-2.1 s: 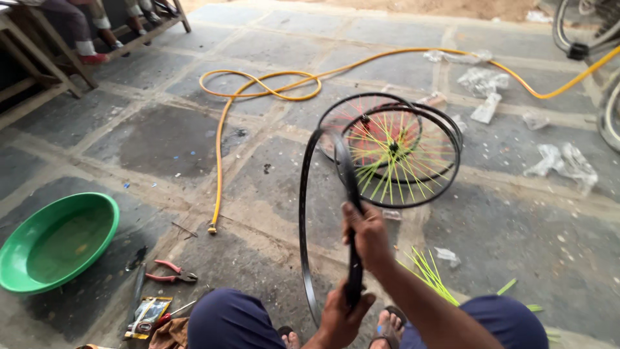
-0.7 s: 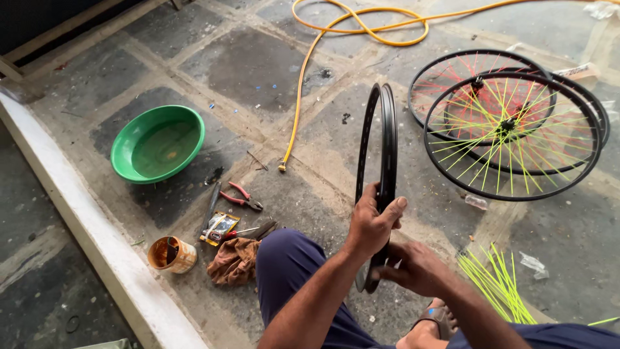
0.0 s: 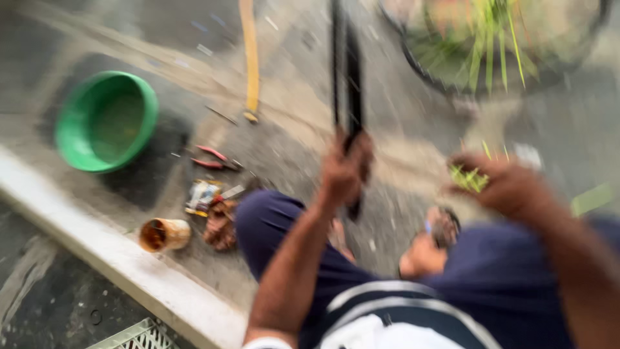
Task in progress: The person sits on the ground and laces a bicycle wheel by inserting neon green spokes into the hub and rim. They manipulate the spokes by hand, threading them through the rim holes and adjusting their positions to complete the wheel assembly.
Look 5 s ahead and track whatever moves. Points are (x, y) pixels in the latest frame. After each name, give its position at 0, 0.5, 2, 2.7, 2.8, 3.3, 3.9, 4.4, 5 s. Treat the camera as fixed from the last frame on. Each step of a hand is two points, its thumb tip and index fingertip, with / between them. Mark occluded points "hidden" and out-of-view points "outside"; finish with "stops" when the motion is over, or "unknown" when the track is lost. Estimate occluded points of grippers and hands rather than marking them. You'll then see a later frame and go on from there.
black bicycle rim: (347, 97) (381, 113) (331, 159) (369, 152) stops
hub with neon green spokes: (475, 178) (475, 178) outside (496, 131) (470, 164) (432, 176) (428, 159) (371, 143) (377, 126)
left hand: (367, 132)/(369, 136) (427, 182)/(417, 177) (408, 182)/(405, 174) (503, 105)/(486, 55) (485, 104)/(480, 86) (444, 117)/(443, 112) (447, 84)/(434, 101) (359, 102)/(357, 114) (369, 139)/(356, 146)
right hand: (447, 191)/(452, 163) outside (618, 126)/(610, 127) (488, 82)/(474, 47) (516, 83)/(483, 61) (471, 147)/(462, 140) (462, 153)/(397, 162) (373, 209)/(374, 203) (390, 187)/(395, 189)

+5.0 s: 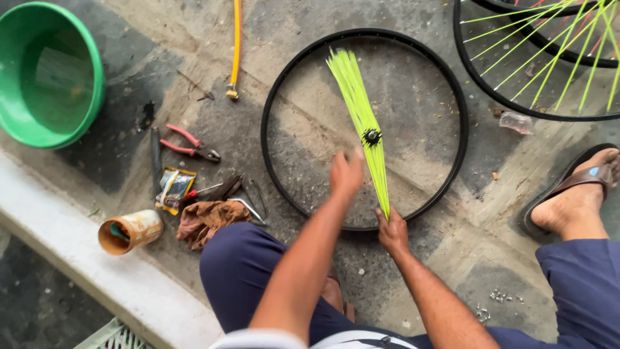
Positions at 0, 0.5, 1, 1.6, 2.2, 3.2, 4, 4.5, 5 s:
hub with neon green spokes: (372, 137) (395, 119) (380, 117) (386, 111) (387, 109) (388, 111) (390, 112) (388, 116) (386, 117)
left hand: (360, 152)/(345, 152) (392, 173)/(382, 152) (384, 165)/(380, 158) (375, 157)/(372, 145) (395, 152)/(384, 150) (385, 146)/(380, 141) (374, 144)/(374, 141) (375, 145)/(371, 139) (390, 152)/(386, 159)
right hand: (377, 208)/(383, 207) (391, 201)/(383, 198) (387, 136)/(385, 135) (382, 144)/(380, 136) (397, 118)/(396, 118) (400, 130)/(409, 111) (390, 133)/(388, 131) (381, 139)/(380, 138) (393, 134)/(388, 137)

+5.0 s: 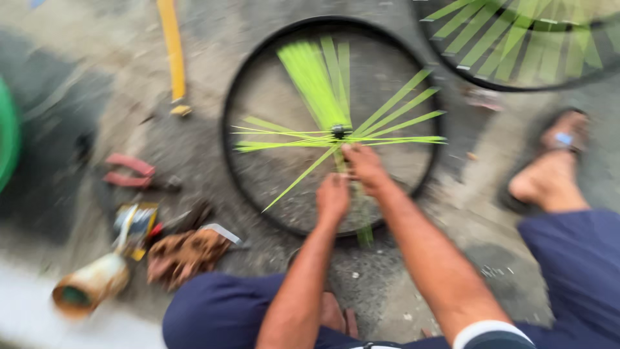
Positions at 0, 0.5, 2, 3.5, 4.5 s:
black bicycle rim: (332, 127) (332, 127) (365, 131) (370, 126) (350, 127)
left hand: (346, 173)/(343, 178) (362, 177)/(357, 175) (366, 186)/(346, 168) (359, 189)/(347, 168) (380, 206)/(356, 181)
right hand: (348, 150)/(344, 152) (418, 159)/(437, 156) (492, 169)/(482, 180) (473, 141)/(472, 155) (451, 119)/(454, 126)

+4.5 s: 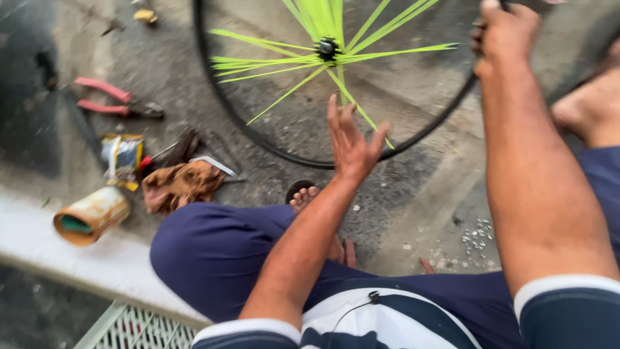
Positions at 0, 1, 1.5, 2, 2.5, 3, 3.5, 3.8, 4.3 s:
black bicycle rim: (349, 34) outside (346, 9) (339, 50) (334, 58) (347, 18) (339, 6) stops
hub with neon green spokes: (327, 49) (363, 44) (358, 47) (349, 65) (345, 69) (349, 38) (343, 30) stops
left hand: (387, 129)/(356, 102) (383, 146)/(401, 119) (377, 146)/(397, 115) (372, 152)/(389, 127) (370, 154)/(388, 130) (383, 124)/(399, 102) (382, 116)/(399, 92) stops
right hand: (485, 1)/(488, 12) (488, 254)/(524, 251) (547, 120)/(568, 106) (619, 15)/outside (615, 31)/outside (570, 98)/(574, 90) (436, 127)/(440, 122) (439, 124)/(440, 119) (438, 122)/(439, 116)

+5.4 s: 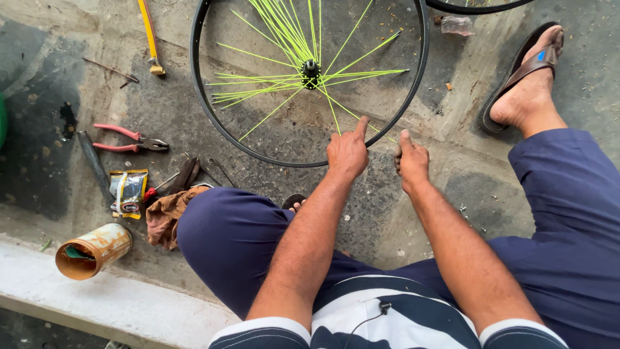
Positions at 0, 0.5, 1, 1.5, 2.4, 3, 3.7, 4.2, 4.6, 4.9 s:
black bicycle rim: (309, 54) (309, 53) (314, 53) (316, 54) (322, 59) stops
handful of silver spoke nipples: (399, 153) (398, 154) (399, 154) (400, 154) (417, 170) (411, 173) (405, 165) (400, 164) (397, 165) (397, 173)
left hand: (356, 149)/(365, 119) (356, 150)/(365, 119) (364, 152)/(368, 118) (369, 155)/(370, 118) (390, 153)/(386, 138) (392, 153)/(388, 137) (390, 155)/(385, 138) (387, 155)/(385, 137) (386, 155)/(384, 135) (377, 157)/(384, 134)
right hand: (405, 135)/(399, 154) (400, 135)/(397, 149) (403, 135)/(399, 149) (403, 134)/(400, 148) (420, 155)/(408, 152) (414, 161)/(411, 157) (407, 157)/(401, 158) (402, 161)/(402, 155) (399, 159)/(399, 155) (400, 152)/(395, 159)

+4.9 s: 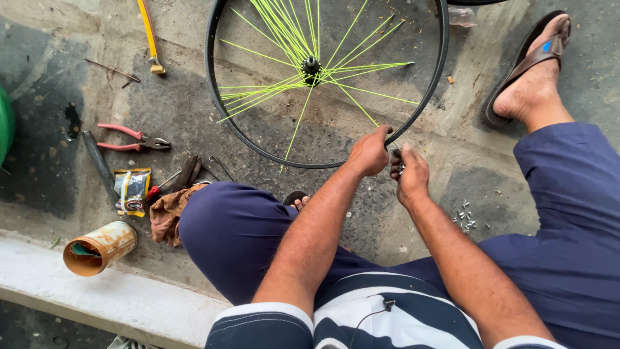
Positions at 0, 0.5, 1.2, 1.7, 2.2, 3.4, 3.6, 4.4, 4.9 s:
black bicycle rim: (326, 52) (326, 52) (322, 52) (324, 52) (323, 53) (326, 73) (331, 68) (329, 71) (331, 64)
left hand: (381, 151)/(387, 128) (376, 155)/(386, 128) (376, 154)/(385, 127) (378, 152)/(387, 127) (373, 152)/(384, 123) (394, 151)/(385, 141) (316, 104)/(313, 102) (265, 87)/(265, 81) (357, 152)/(352, 155)
right hand: (404, 146)/(398, 153) (405, 143)/(401, 154) (406, 142)/(395, 158) (407, 140)/(403, 153) (351, 178)/(355, 172) (401, 129)/(401, 137) (403, 131)/(403, 137) (397, 140)/(400, 147) (401, 128)/(405, 137)

